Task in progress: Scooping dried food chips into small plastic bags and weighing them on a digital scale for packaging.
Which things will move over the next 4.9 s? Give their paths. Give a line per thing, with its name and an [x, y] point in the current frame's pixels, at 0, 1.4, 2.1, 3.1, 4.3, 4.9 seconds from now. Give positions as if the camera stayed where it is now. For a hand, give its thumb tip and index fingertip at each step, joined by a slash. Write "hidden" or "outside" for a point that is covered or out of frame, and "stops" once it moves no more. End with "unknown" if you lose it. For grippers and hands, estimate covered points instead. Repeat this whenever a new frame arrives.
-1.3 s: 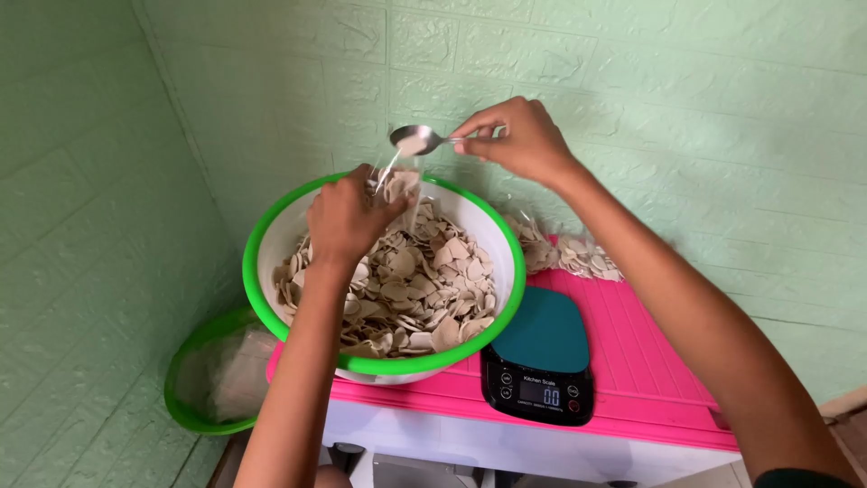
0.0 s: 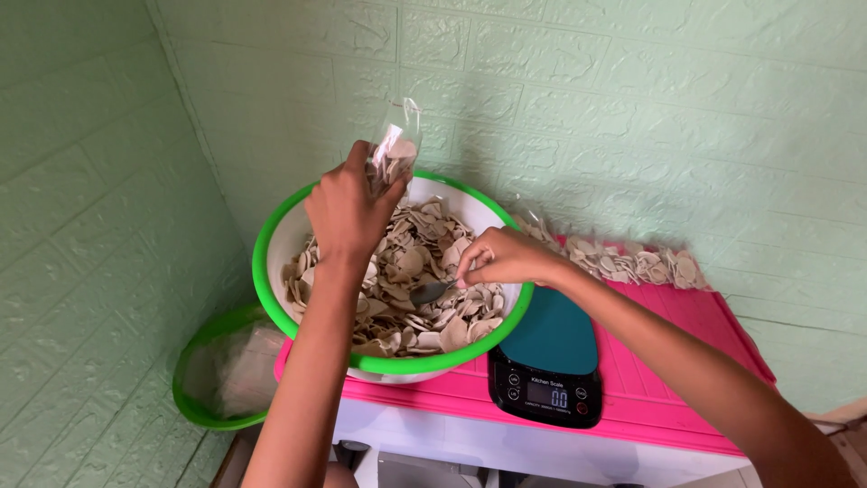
metal spoon: [447, 286] [438, 272] [480, 147] [439, 268] [486, 143] [442, 276]
small clear bag of chips: [393, 152] [391, 156] [387, 173] [388, 164] [406, 158] [435, 194]
left hand: [403, 182]/[371, 162] [399, 186]/[367, 166] [401, 192]/[362, 181] [394, 192]/[365, 173] [425, 182]/[391, 158] [448, 224]/[418, 170]
right hand: [462, 284]/[456, 284] [448, 275]/[443, 268] [499, 150]/[497, 144] [450, 273]/[439, 267] [511, 163]/[500, 147] [468, 260]/[462, 229]

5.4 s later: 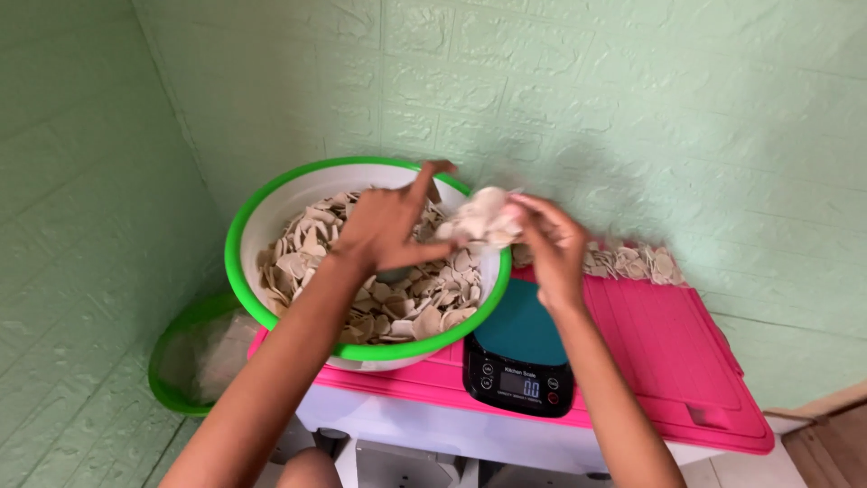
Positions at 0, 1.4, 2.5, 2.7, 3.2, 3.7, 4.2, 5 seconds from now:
metal spoon: [401, 271] [401, 271] [401, 271] [401, 271] [400, 260] [390, 251] [374, 252] [579, 268]
small clear bag of chips: [482, 220] [527, 326] stops
left hand: [466, 256]/[447, 173] [417, 208]/[413, 170] [405, 186]/[398, 153] [391, 156]/[376, 133] [375, 155]/[369, 138] [366, 152]/[362, 133] [370, 159]/[365, 131] [370, 157]/[370, 135]
right hand: [516, 210]/[519, 191] [587, 305]/[579, 295] [592, 300]/[581, 286] [504, 243]/[492, 248] [424, 258]/[417, 255] [414, 241]/[409, 248] [390, 244]/[381, 245] [607, 266]/[592, 267]

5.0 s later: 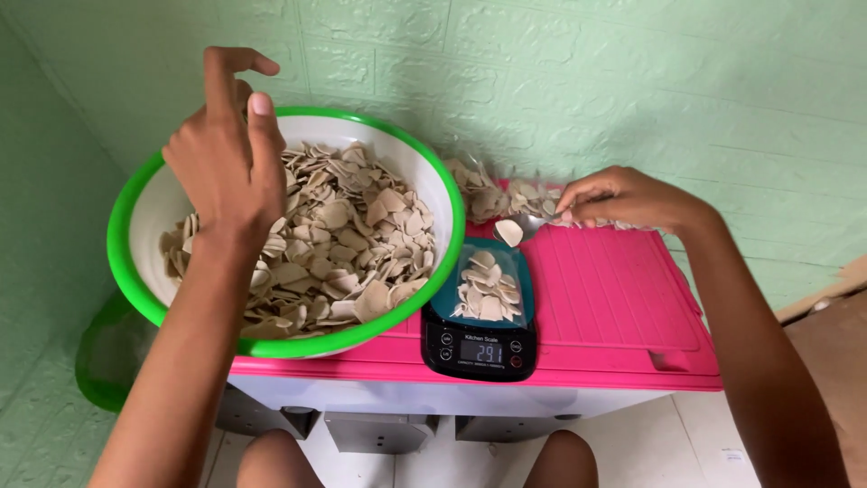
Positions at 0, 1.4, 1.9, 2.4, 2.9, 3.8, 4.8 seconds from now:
metal spoon: [542, 221] [520, 204] [528, 220] [586, 244] [564, 194] [456, 15] [132, 221]
small clear bag of chips: [486, 286] [486, 286] [486, 286] [554, 215] [556, 183] hidden hidden
left hand: [255, 100]/[265, 71] [261, 96]/[272, 70] [258, 96]/[272, 70] [262, 97]/[278, 74] [260, 91]/[274, 65] [169, 100]/[233, 65] [199, 358]/[155, 344]
right hand: [572, 216]/[556, 218] [551, 207]/[553, 225] [505, 238]/[544, 255] [590, 210]/[573, 199] [590, 149]/[583, 143] [431, 40]/[406, 42] [91, 211]/[87, 220]

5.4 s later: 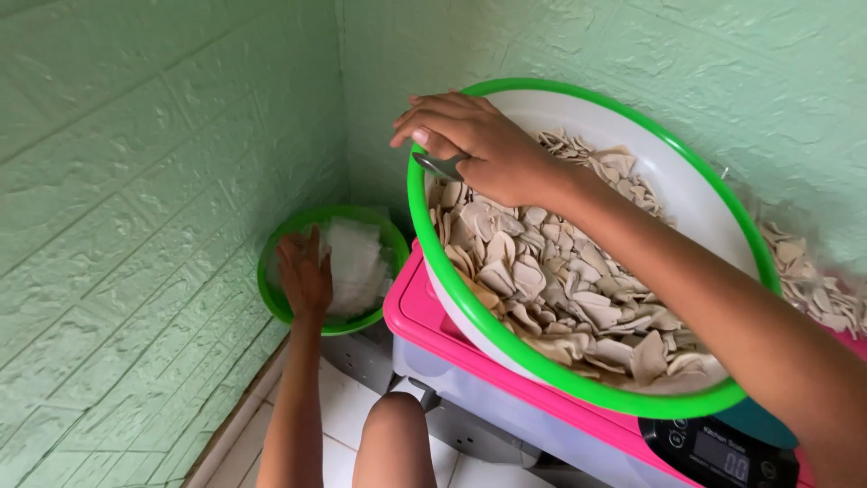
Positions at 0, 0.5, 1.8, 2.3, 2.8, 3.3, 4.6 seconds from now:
metal spoon: [439, 165] [484, 129] [769, 96] [800, 100] [761, 94] [783, 102] [821, 100]
small clear plastic bag: hidden [314, 240] [649, 80] [661, 65] [657, 82] [719, 29] [741, 25]
left hand: [324, 247]/[313, 228] [314, 237]/[312, 211] [673, 44]/[638, 72] [648, 25]/[625, 33] [679, 6]/[656, 11] [670, 25]/[642, 4] outside
right hand: [421, 137]/[399, 146] [460, 115]/[426, 101] [686, 107]/[672, 92] [715, 92]/[680, 73] [690, 103]/[656, 88] [712, 88]/[703, 79] [748, 160]/[729, 18]

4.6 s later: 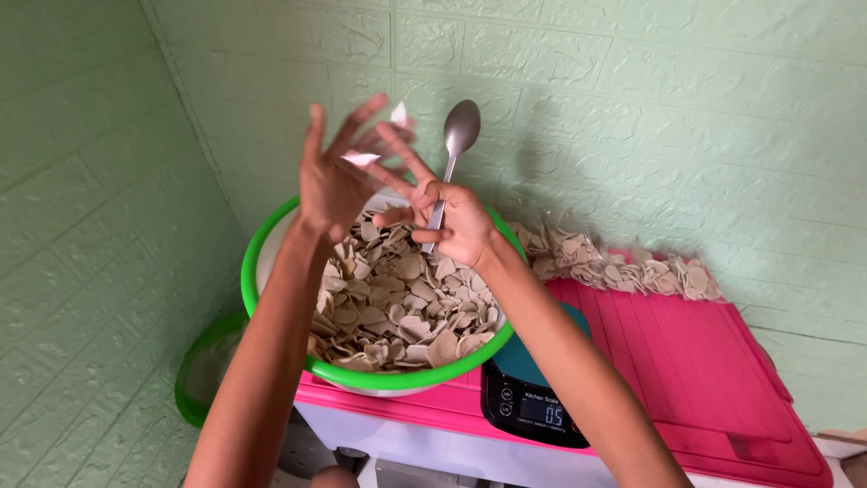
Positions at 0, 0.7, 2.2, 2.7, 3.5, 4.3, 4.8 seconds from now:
metal spoon: [451, 164] [448, 159] [418, 283] [414, 299] [446, 178] [449, 216] [451, 260]
small clear plastic bag: [379, 140] [342, 163] [354, 167] [353, 174] [356, 178] [342, 170] [340, 169]
left hand: [316, 107]/[387, 92] [277, 134]/[303, 147] [289, 132]/[321, 147] [297, 139]/[326, 155] [304, 143]/[332, 160] [283, 163]/[317, 166] [291, 156]/[322, 161]
right hand: [420, 208]/[389, 132] [447, 184]/[428, 185] [426, 290]/[416, 287] [423, 306]/[412, 302] [464, 181]/[458, 182] [467, 215]/[463, 214] [465, 265]/[465, 266]

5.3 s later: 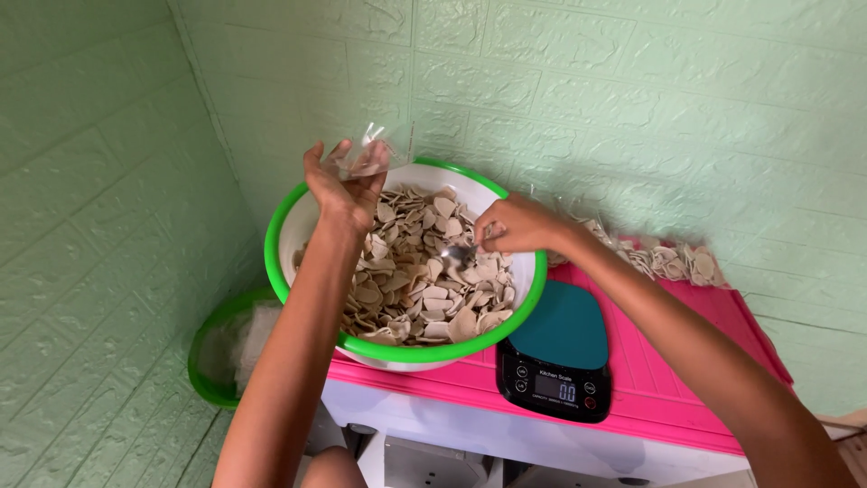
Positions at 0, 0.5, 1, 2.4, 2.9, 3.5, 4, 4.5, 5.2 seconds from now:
metal spoon: [470, 251] [437, 275] [441, 277] [461, 131] [462, 134] [521, 266] [513, 286] [494, 280] [450, 298]
left hand: [318, 140]/[346, 145] [318, 141]/[345, 146] [321, 138]/[346, 143] [334, 145]/[354, 143] [310, 163]/[336, 153] [304, 160]/[333, 155] [308, 156]/[334, 156] [303, 157]/[331, 156] [299, 156]/[327, 155]
right hand: [484, 247]/[479, 251] [441, 282]/[437, 283] [449, 284]/[443, 282] [474, 134]/[469, 139] [499, 130]/[473, 137] [528, 256]/[529, 248] [520, 277]/[521, 267] [497, 276]/[498, 266] [448, 299]/[444, 293]

